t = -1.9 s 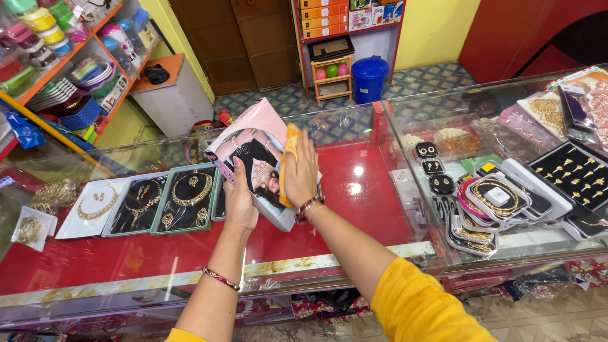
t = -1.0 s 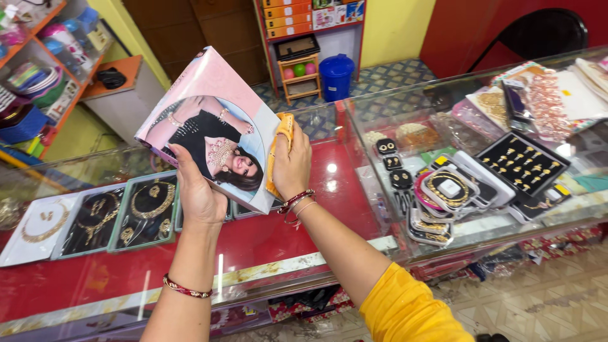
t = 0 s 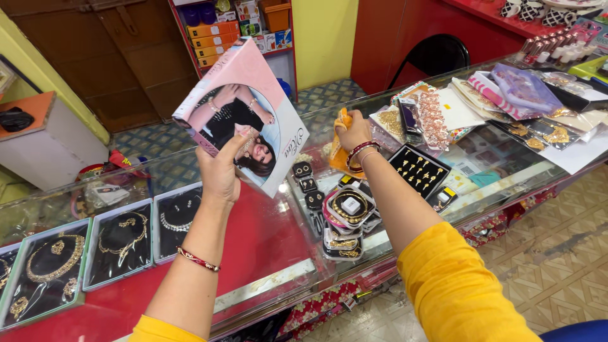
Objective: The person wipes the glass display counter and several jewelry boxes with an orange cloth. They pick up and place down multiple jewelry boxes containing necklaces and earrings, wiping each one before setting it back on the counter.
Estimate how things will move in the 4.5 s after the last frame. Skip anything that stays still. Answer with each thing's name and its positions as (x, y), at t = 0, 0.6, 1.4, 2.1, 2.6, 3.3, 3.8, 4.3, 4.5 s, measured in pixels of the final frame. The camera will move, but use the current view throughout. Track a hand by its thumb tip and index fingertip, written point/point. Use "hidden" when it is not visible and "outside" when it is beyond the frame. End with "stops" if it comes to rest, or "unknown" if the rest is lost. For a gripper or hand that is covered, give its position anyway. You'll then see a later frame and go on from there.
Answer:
pink-backed box with silver necklace set: (242, 116) (257, 130) (78, 307) outside outside (229, 259) (252, 217) (254, 209) (255, 210)
orange cloth: (342, 143) (341, 157) stops
left hand: (244, 133)/(236, 119) (246, 159)/(248, 133) outside/(16, 316) outside outside (220, 288)/(196, 270) (232, 254)/(217, 238) (233, 258)/(218, 242) (236, 258)/(221, 240)
right hand: (335, 125)/(348, 110) (327, 88)/(298, 100) (175, 290)/(176, 253) outside outside (258, 263)/(270, 253) (280, 226)/(290, 221) (280, 218)/(289, 213) (281, 219)/(290, 213)

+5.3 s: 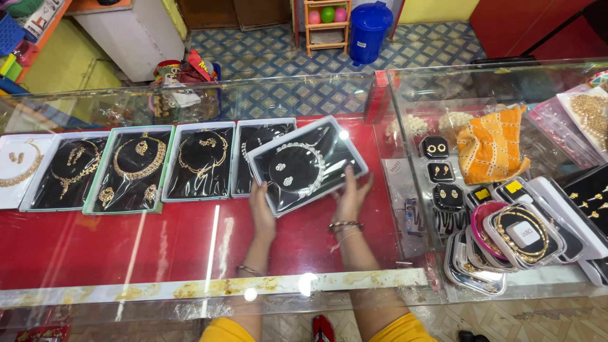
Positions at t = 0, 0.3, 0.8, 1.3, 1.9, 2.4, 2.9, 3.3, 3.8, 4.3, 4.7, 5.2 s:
pink-backed box with silver necklace set: (306, 164) (311, 156) (325, 153) (332, 152) (330, 152) (330, 144) stops
left hand: (264, 183)/(261, 170) (250, 172)/(258, 160) (298, 188)/(295, 169) (307, 189)/(296, 165) (305, 190)/(301, 172) (292, 192)/(292, 171) (260, 217)/(254, 197) (213, 272)/(211, 260) outside outside outside outside
right hand: (348, 170)/(369, 173) (348, 181)/(358, 175) (312, 187)/(329, 191) (310, 186)/(335, 188) (323, 186)/(332, 192) (299, 187)/(306, 187) (260, 214)/(260, 205) (205, 267)/(210, 263) outside outside outside outside

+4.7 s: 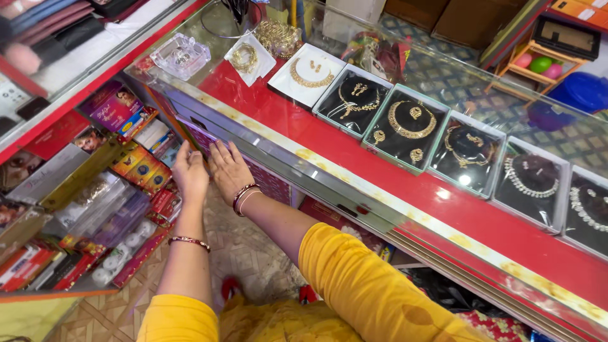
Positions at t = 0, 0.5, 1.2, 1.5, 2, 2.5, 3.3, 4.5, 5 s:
gray sliding counter door: (275, 166) (282, 174) (308, 184) (312, 183) (304, 175) (305, 179) (379, 223) hidden hidden
left hand: (198, 148)/(187, 135) (208, 125)/(189, 106) (247, 144)/(227, 129) (204, 116)/(187, 102) (182, 105)/(175, 98) (174, 120)/(166, 106) (252, 137)/(262, 131) (244, 75)/(242, 72) (246, 64)/(245, 63)
right hand: (219, 175)/(211, 154) (220, 133)/(204, 112) (264, 167)/(253, 148) (224, 158)/(213, 129) (196, 134)/(186, 112) (199, 133)/(198, 118) (258, 169)/(273, 164) (257, 91)/(281, 86) (261, 70)/(279, 75)

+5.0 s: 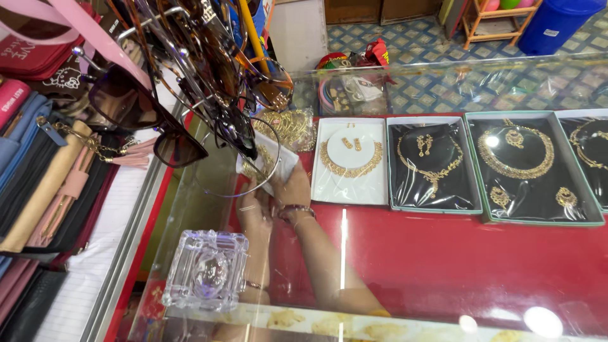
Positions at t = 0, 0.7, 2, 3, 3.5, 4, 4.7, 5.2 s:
white card with gold jewelry: (266, 161) (254, 181) (262, 171) (275, 175) (289, 192) (289, 192) hidden hidden
left hand: (249, 174)/(244, 170) (246, 192)/(245, 184) (289, 192)/(253, 179) (286, 202)/(272, 185) (286, 275)/(276, 256) outside outside outside
right hand: (271, 172)/(292, 165) (295, 150)/(295, 144) (281, 158)/(278, 130) (283, 211)/(281, 184) (292, 302)/(288, 275) outside outside outside

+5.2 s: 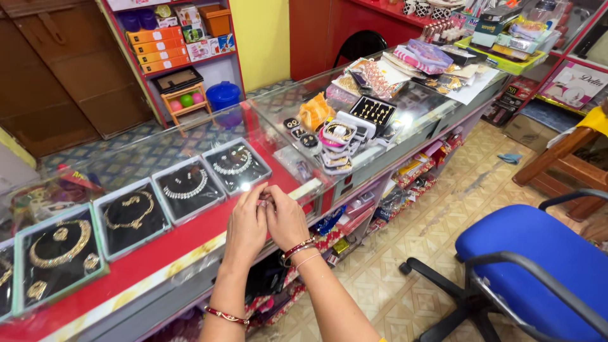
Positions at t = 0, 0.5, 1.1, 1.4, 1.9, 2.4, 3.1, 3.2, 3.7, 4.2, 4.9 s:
purple plastic jewelry box: (428, 52) (428, 52) (428, 52) (428, 52) (427, 55) (422, 60) (405, 35) (389, 34) (306, 70) (218, 132) (221, 159)
left hand: (260, 202)/(263, 183) (297, 137)/(300, 117) (338, 120)/(340, 95) (366, 101)/(366, 82) (404, 76)/(398, 62) (407, 68)/(401, 53) (370, 24)/(349, 34) (352, 18)/(337, 35) (286, 65)/(280, 62) (208, 138)/(191, 131) (231, 168)/(188, 169)
right hand: (267, 201)/(265, 192) (304, 131)/(301, 124) (354, 103)/(351, 99) (390, 86)/(388, 80) (416, 66)/(448, 52) (404, 66)/(437, 56) (401, 53)/(423, 29) (392, 57)/(410, 28) (336, 89)/(335, 49) (300, 127)/(289, 98) (309, 116)/(294, 105)

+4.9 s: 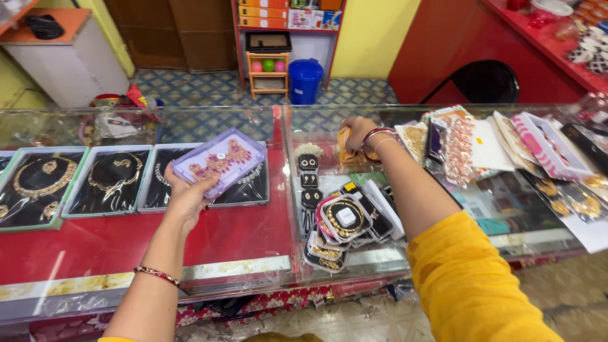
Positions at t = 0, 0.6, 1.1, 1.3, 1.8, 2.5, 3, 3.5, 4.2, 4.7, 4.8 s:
orange cloth: (350, 147) (227, 126) (181, 166) (228, 152) (173, 163) (176, 169) (179, 168) (212, 145) (214, 156) (196, 144) (215, 141)
purple plastic jewelry box: (219, 162) (205, 174) (206, 173) (189, 180) (205, 170) (204, 170) (203, 168) (191, 174) (185, 169) (190, 170) (186, 173)
left hand: (218, 180)/(178, 159) (200, 212)/(151, 169) (181, 205)/(151, 162) (187, 214)/(151, 166) (180, 204)/(150, 161) (173, 207)/(148, 163) (171, 200)/(147, 161) (183, 209)/(145, 163) (175, 205)/(141, 156) (170, 209)/(144, 157) (172, 210)/(144, 156)
right hand: (349, 152)/(340, 131) (233, 131)/(225, 108) (156, 191)/(167, 166) (202, 167)/(211, 145) (150, 185)/(159, 160) (160, 192)/(167, 164) (158, 192)/(166, 165) (180, 161)/(190, 137) (179, 171)/(193, 145) (168, 155)/(180, 136) (185, 149)/(198, 130)

